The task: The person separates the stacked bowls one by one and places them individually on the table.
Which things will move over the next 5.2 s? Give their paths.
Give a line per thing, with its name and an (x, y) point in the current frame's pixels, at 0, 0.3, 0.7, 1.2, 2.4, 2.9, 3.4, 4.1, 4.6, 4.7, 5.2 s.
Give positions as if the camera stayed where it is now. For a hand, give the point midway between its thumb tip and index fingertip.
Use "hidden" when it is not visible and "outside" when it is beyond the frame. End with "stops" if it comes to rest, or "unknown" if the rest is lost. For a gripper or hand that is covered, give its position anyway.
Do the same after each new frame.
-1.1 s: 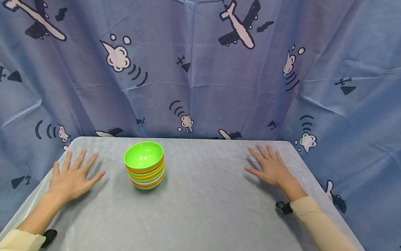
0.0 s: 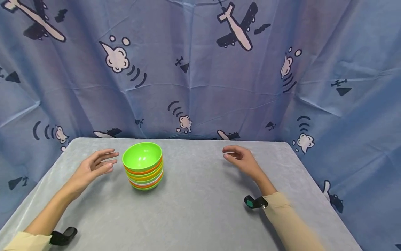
green plastic bowl: (142, 157) (142, 157) (142, 157) (142, 157) (143, 156) (143, 155) (147, 146) (183, 134) (192, 141) (191, 141) (188, 141)
left hand: (122, 157) (129, 155) (135, 155) (140, 157) stops
right hand: (231, 153) (222, 152) (207, 150) (188, 150) (158, 154) (155, 153) (161, 143) (196, 135) (204, 140) (203, 140) (201, 141)

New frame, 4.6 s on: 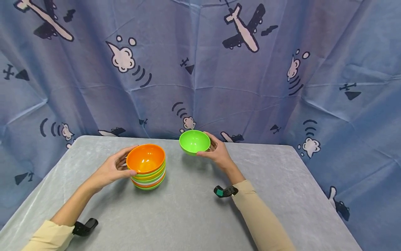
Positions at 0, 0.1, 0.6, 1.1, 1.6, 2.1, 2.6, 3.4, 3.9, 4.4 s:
green plastic bowl: (195, 142) (194, 142) (191, 143) (188, 145) stops
right hand: (208, 142) (207, 142) (204, 142) (201, 144) (200, 146) (206, 145) (214, 146) (204, 150) (193, 147) (181, 148)

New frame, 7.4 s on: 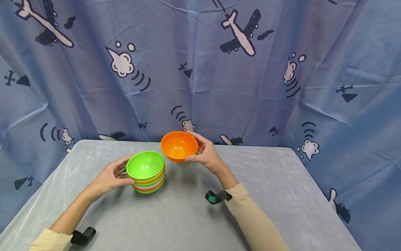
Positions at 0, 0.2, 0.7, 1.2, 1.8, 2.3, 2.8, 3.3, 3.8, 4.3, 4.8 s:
orange plastic bowl: (179, 146) (183, 146) (206, 143) (218, 145) (221, 149) stops
right hand: (193, 143) (198, 143) (218, 141) (230, 143) (234, 148) (232, 149) (234, 150) (244, 144) (239, 142) (229, 144) (217, 146)

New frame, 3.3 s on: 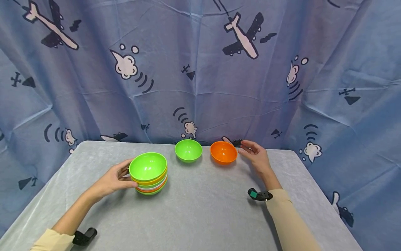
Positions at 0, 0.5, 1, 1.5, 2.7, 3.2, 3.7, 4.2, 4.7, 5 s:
right hand: (246, 145) (242, 144) (231, 145) (219, 148) (186, 159) (175, 162) (165, 164) (162, 164) (162, 164) (163, 161)

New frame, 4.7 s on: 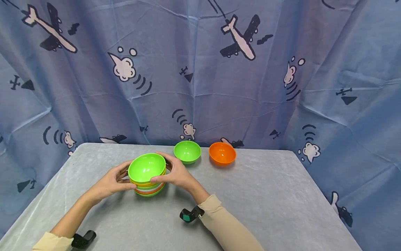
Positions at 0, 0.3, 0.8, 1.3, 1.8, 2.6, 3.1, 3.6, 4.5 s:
green plastic bowl: (147, 168) (147, 167) (160, 154) (177, 152) (190, 156) (217, 155) (238, 154) (255, 154) (254, 155)
right hand: (160, 165) (161, 162) (175, 151) (190, 150) (204, 153) (229, 154) (253, 153) (268, 153) (267, 154)

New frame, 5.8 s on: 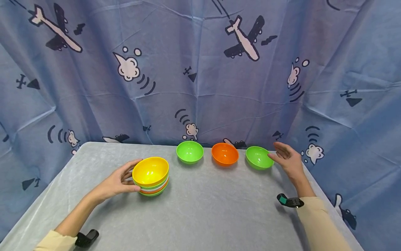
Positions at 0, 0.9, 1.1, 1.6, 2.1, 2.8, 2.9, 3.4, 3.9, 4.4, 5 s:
yellow plastic bowl: (150, 172) (150, 172) (150, 172) (150, 172) (150, 172) (150, 172) (150, 172) (150, 172) (150, 171) (155, 165) (181, 159)
right hand: (278, 148) (247, 146) (238, 147) (213, 150) (199, 154) (178, 164) (175, 165) (165, 168) (163, 168) (169, 162) (194, 156)

